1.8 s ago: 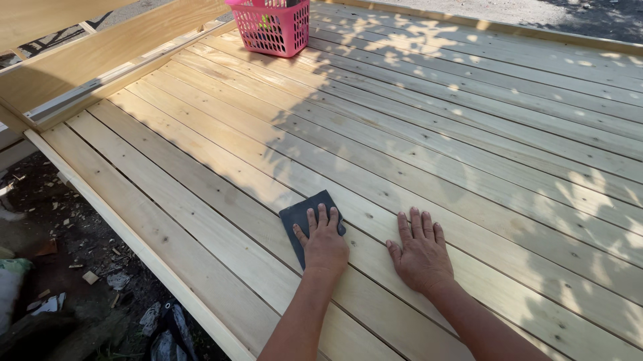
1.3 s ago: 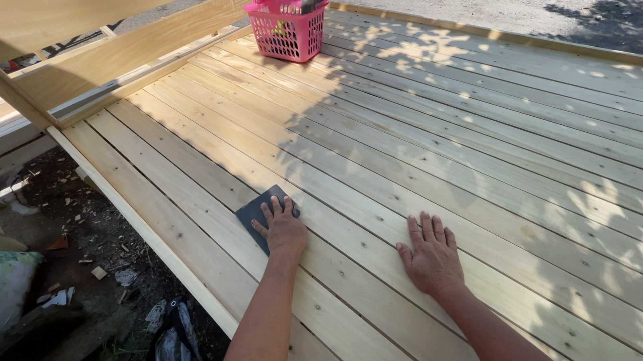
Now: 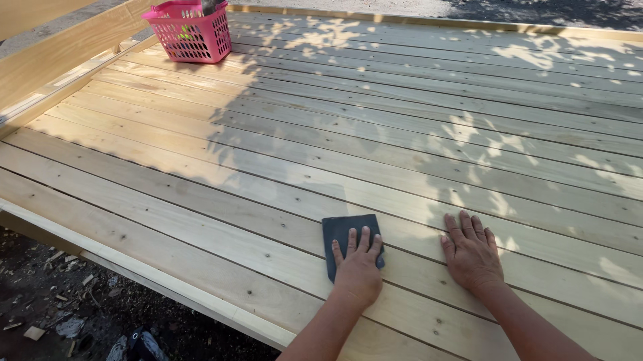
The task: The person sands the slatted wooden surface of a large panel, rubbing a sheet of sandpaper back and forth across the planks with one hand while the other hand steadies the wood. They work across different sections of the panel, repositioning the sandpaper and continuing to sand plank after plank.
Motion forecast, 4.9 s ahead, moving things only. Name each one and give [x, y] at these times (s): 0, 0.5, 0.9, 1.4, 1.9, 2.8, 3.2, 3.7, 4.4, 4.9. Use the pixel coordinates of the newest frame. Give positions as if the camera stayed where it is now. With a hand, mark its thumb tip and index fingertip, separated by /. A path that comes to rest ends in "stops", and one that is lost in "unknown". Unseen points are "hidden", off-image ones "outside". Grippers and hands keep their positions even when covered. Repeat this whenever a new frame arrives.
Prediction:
dark gray sandpaper sheet: [353, 245] [303, 234] [373, 255] [415, 269] [418, 260] [434, 214] [410, 247] [609, 323] [615, 315] outside
left hand: [371, 268]/[376, 236] [330, 249]/[325, 218] [398, 267]/[397, 241] [442, 289]/[442, 262] [438, 279]/[441, 248] [459, 231]/[459, 204] [436, 273]/[430, 247] [634, 359]/outside outside outside
right hand: [445, 238]/[449, 215] [489, 253]/[491, 230] [494, 258]/[493, 233] [488, 260]/[489, 234] [487, 263]/[488, 237] [492, 266]/[498, 241] [497, 267]/[502, 242] outside outside outside

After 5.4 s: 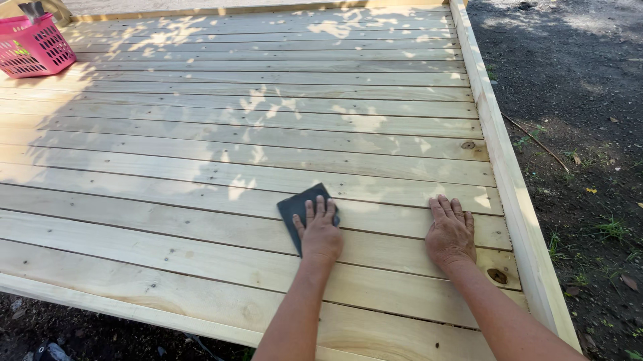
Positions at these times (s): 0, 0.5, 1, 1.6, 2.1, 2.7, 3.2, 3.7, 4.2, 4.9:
dark gray sandpaper sheet: [307, 216] [196, 248] [241, 271] [217, 280] [197, 289] [182, 280] [167, 285] [193, 282] [338, 270] [405, 255]
left hand: [336, 225]/[330, 198] [230, 238]/[220, 219] [254, 284]/[266, 270] [228, 288]/[236, 272] [206, 302]/[219, 285] [198, 292]/[207, 278] [177, 302]/[190, 290] [205, 299]/[218, 279] [345, 300]/[360, 277] [426, 278]/[428, 255]
right hand: [436, 218]/[433, 196] [425, 223]/[425, 200] [410, 235]/[409, 212] [419, 240]/[420, 213] [420, 240]/[421, 213] [425, 241]/[426, 216] [432, 243]/[435, 217] [432, 248]/[441, 223] [417, 257]/[420, 232] [491, 233]/[473, 219]

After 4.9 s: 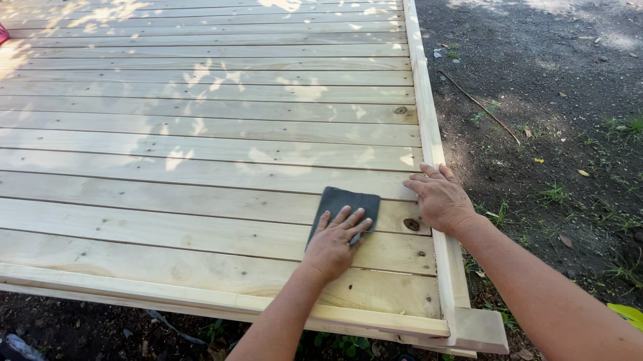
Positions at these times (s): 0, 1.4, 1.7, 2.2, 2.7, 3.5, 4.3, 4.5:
dark gray sandpaper sheet: [344, 218] [340, 214] [320, 290] [308, 281] [211, 277] [339, 299] [181, 283] [168, 280]
left hand: [361, 237]/[365, 217] [362, 227]/[363, 205] [346, 302]/[337, 272] [338, 282]/[318, 256] [248, 267]/[225, 248] [372, 290]/[345, 279] [214, 269]/[182, 266] [200, 262]/[165, 263]
right hand: [421, 192]/[407, 181] [392, 184]/[390, 161] [382, 183]/[381, 159] [372, 182]/[376, 156] [363, 183]/[368, 154] [309, 223]/[288, 202] [255, 249]/[232, 227] [247, 249]/[223, 231]

